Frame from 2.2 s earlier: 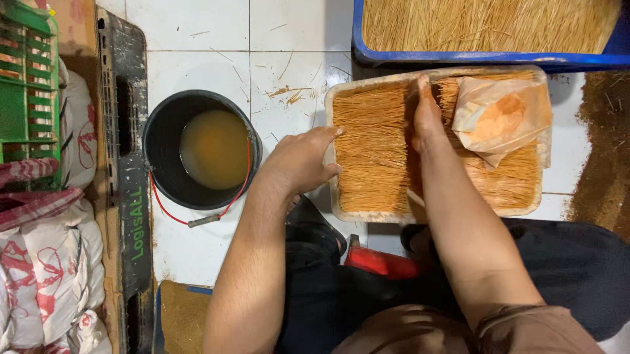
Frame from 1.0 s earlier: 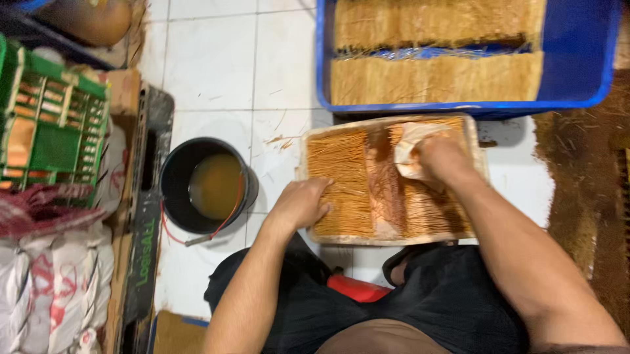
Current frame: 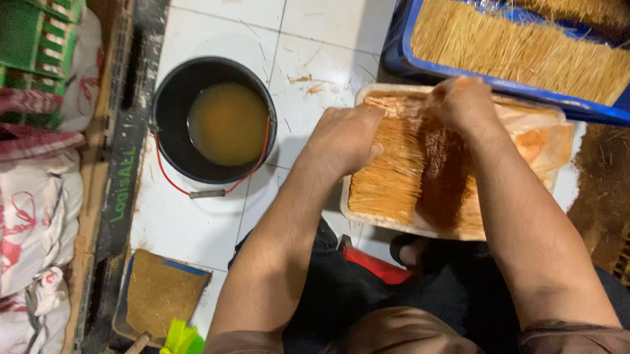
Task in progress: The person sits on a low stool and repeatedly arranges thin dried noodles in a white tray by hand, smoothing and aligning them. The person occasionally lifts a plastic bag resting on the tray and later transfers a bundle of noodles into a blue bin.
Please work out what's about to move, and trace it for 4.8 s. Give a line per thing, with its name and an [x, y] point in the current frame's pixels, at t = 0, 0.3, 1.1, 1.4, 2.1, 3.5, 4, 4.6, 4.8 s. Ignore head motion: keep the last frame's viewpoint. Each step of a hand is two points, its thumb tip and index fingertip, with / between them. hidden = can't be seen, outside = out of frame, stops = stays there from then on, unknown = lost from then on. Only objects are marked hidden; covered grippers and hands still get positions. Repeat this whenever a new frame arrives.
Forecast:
left hand: [378, 151]/[375, 122] [375, 153]/[376, 119] [375, 157]/[376, 124] [373, 155]/[376, 122] [371, 156]/[376, 136] [408, 248]/[409, 222] [412, 256]/[416, 225] [394, 160]/[396, 112] [386, 159]/[384, 112]
right hand: [427, 112]/[436, 104] [425, 148]/[429, 142] [401, 150]/[401, 150] [380, 156]/[383, 153] [495, 149]/[511, 145] [371, 169]/[365, 159] [405, 98]/[400, 89] [463, 106]/[446, 109] [450, 126]/[430, 133]

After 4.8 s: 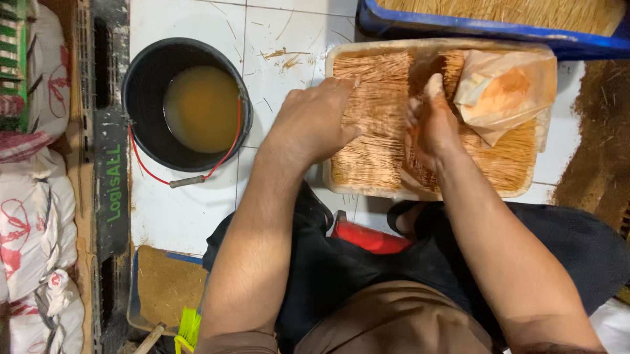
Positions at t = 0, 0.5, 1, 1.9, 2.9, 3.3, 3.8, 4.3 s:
bunch of orange seasoned noodle sticks: [372, 123] [377, 121] [372, 123] [374, 125] [373, 126] [372, 127] [365, 122] [373, 142]
left hand: [357, 131]/[350, 81] [352, 131]/[345, 83] [355, 130]/[347, 80] [346, 131]/[342, 82] [344, 148]/[353, 127] [343, 148]/[352, 125] [335, 142]/[344, 113] [150, 158]/[115, 135]
right hand: [430, 90]/[413, 101] [407, 165]/[397, 141] [410, 164]/[406, 155] [374, 185]/[371, 165] [372, 184]/[363, 149] [371, 194]/[366, 150] [376, 178]/[365, 142] [223, 156]/[212, 136]

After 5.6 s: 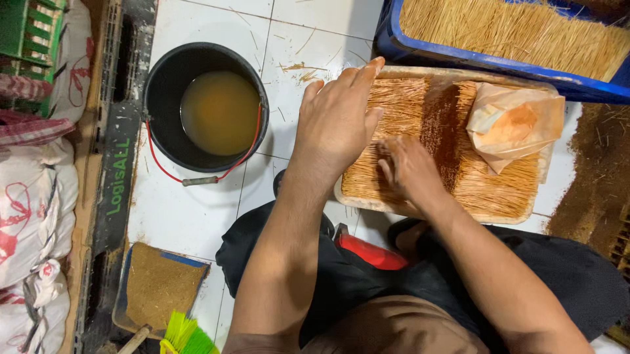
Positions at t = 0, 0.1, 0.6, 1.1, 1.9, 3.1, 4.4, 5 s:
left hand: [374, 113]/[373, 58] [376, 112]/[372, 58] [370, 113]/[369, 60] [375, 112]/[371, 61] [373, 113]/[369, 62] [371, 117]/[367, 70] [370, 120]/[373, 76] [370, 118]/[370, 71]
right hand: [384, 161]/[385, 143] [386, 165]/[390, 156] [384, 141]/[393, 106] [386, 130]/[393, 108] [384, 132]/[392, 118] [396, 111]/[388, 85] [400, 118]/[402, 99] [396, 107]/[397, 99]

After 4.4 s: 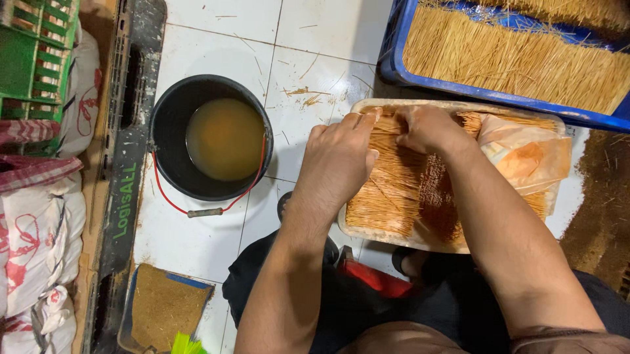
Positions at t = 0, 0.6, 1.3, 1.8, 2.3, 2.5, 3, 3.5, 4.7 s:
right hand: [399, 143]/[400, 125] [395, 134]/[395, 126] [387, 163]/[390, 113] [398, 143]/[402, 106] [393, 151]/[395, 106] [398, 144]/[414, 113] [416, 133]/[406, 106] [385, 127]/[383, 121] [457, 99]/[445, 112]

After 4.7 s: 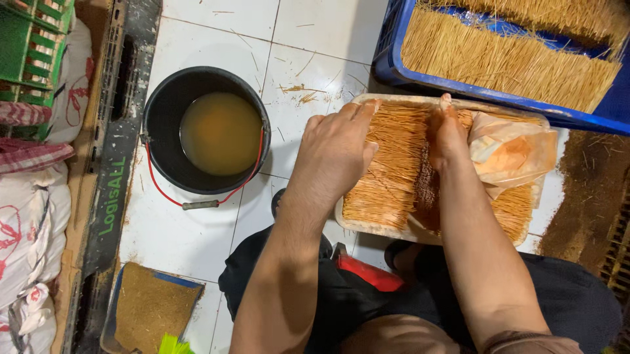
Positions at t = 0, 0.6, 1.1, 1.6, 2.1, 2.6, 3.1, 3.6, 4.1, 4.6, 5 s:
right hand: [449, 101]/[437, 114] [435, 129]/[427, 128] [425, 167]/[413, 177] [397, 185]/[412, 168] [399, 179]/[393, 172] [348, 187]/[369, 149] [364, 155]/[381, 121] [421, 118]/[424, 111] [420, 112]/[428, 113] [478, 158]/[495, 156] [485, 170]/[484, 158]

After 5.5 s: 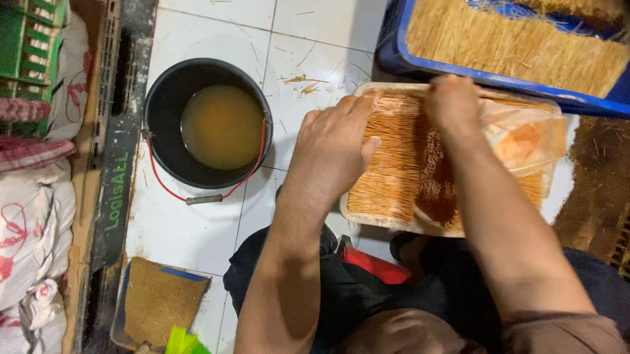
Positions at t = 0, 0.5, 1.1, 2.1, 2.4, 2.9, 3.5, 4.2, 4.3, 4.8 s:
right hand: [429, 93]/[433, 93] [416, 102]/[421, 103] [437, 98]/[434, 108] [424, 155]/[433, 141] [506, 153]/[537, 159] [505, 152]/[509, 146] [425, 139]/[428, 136] [402, 136]/[402, 126] [454, 125]/[459, 117] [495, 154]/[506, 150]

